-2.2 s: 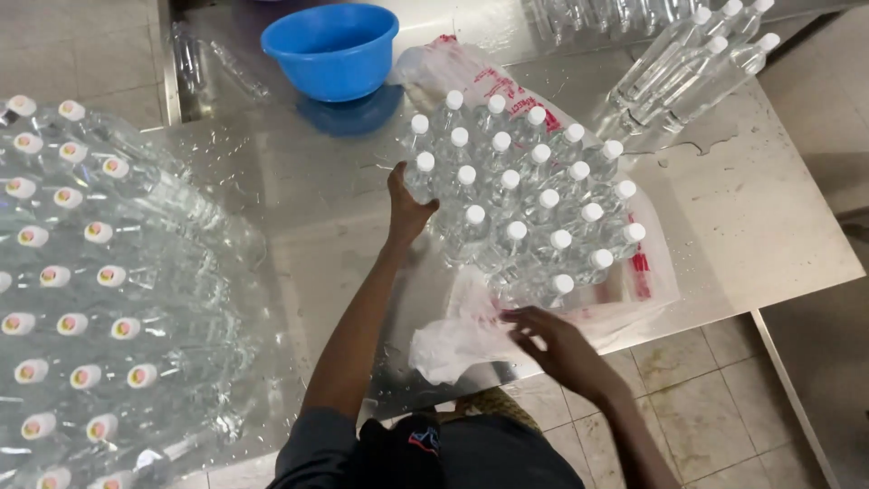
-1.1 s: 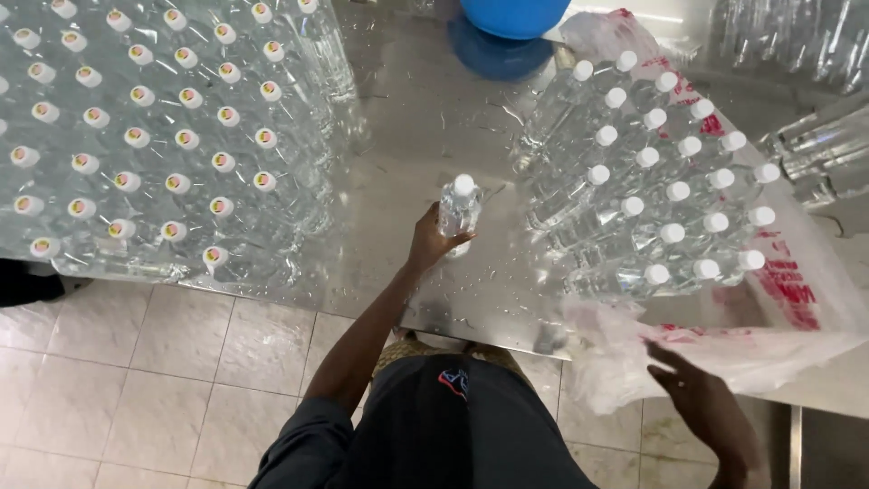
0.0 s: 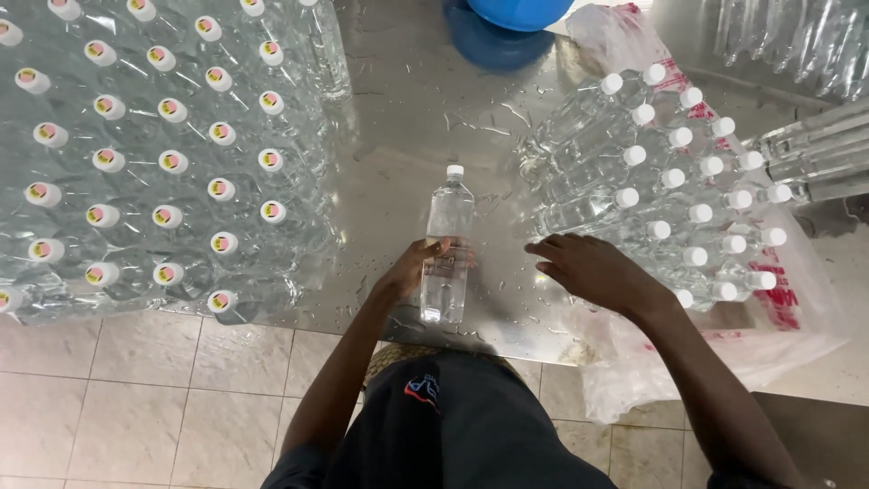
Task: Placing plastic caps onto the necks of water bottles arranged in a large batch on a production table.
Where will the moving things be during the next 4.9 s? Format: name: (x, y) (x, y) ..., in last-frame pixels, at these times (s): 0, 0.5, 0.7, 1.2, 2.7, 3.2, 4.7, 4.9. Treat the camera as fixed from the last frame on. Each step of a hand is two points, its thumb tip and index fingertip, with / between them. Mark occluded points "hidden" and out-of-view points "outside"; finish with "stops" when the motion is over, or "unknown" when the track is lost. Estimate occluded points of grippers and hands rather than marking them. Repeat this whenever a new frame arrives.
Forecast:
clear water bottle with white cap: (447, 247) (466, 262) (467, 268) (474, 267) (453, 336) (436, 239) hidden hidden
clear water bottle with white cap: (570, 120) (570, 120) (570, 120) (570, 120) (570, 120) (570, 120) hidden (489, 197)
left hand: (452, 239)/(467, 243) (464, 272)/(478, 257) (460, 260)/(482, 264) (467, 261)/(487, 261) (471, 330)/(493, 323) (469, 260)/(448, 211) (436, 262)/(425, 231) (472, 267)/(443, 193)
right hand: (537, 264)/(533, 255) (525, 195)/(507, 173) (529, 198)/(510, 177) (538, 205)/(521, 184) (567, 284)/(569, 281) (494, 189)/(501, 201) unknown

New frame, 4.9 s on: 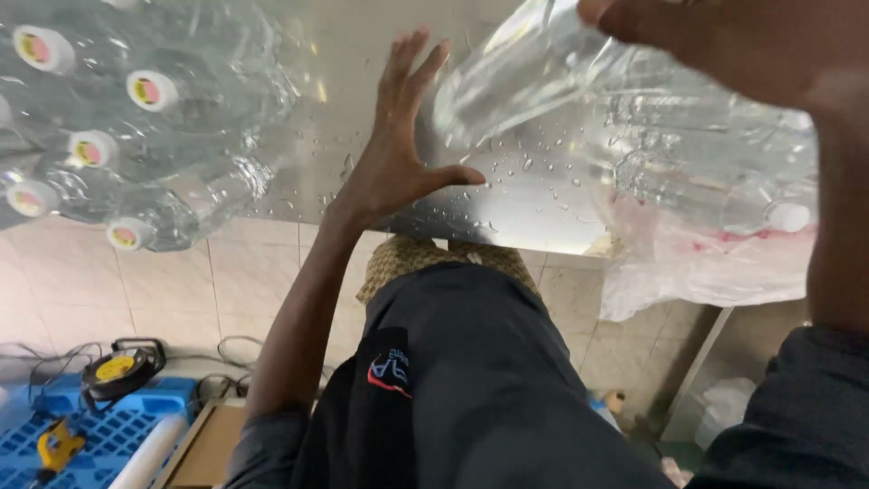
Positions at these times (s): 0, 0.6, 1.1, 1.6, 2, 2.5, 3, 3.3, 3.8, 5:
clear water bottle with white cap: (523, 71) (442, 98) (454, 116) (462, 161) (476, 198) (485, 151) outside outside outside outside
clear water bottle with white cap: outside outside outside outside outside outside outside outside outside (433, 150)
left hand: (485, 177)/(444, 52) (472, 128)/(461, 99) (464, 162)/(468, 116) (448, 213)/(474, 139) (437, 232)/(495, 212) (468, 199)/(462, 116) (349, 116)/(280, 56) (383, 141)/(341, 91) (429, 148)/(415, 104) (446, 134)/(448, 105)
right hand: (578, 12)/outside (621, 19)/outside outside (546, 40)/(524, 6) (594, 109)/(605, 85) (578, 79)/(589, 120) outside outside outside (528, 53)/(522, 29)

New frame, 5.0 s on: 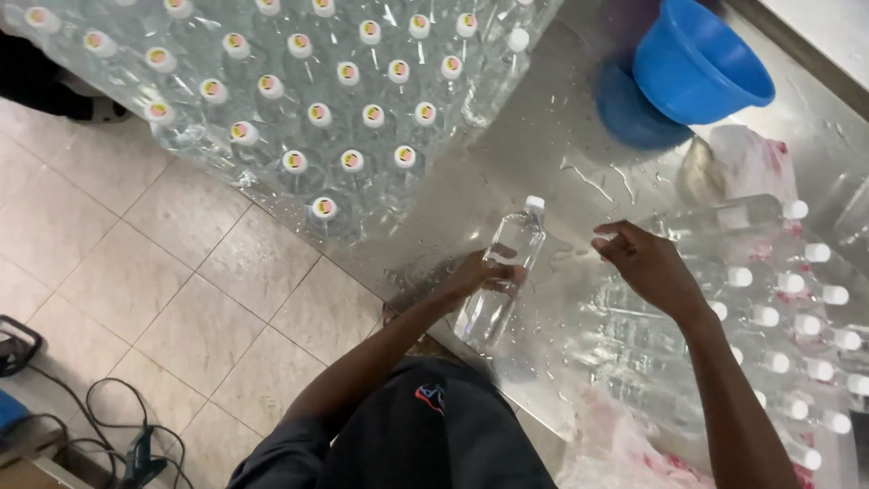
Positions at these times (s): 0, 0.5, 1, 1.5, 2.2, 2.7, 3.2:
clear water bottle with white cap: (500, 276) (508, 288) (524, 300) (523, 290) (521, 311) (487, 185) (481, 111)
left hand: (518, 268)/(518, 257) (509, 294)/(536, 268) (521, 325)/(548, 287) (508, 320)/(542, 281) (528, 329)/(542, 275) (485, 227)/(462, 170) (474, 277)/(467, 235)
right hand: (602, 242)/(598, 232) (594, 250)/(584, 221) (615, 279)/(630, 306) (616, 292)/(606, 264) (610, 283)/(620, 303) (492, 150)/(510, 138) (630, 185)/(651, 177)

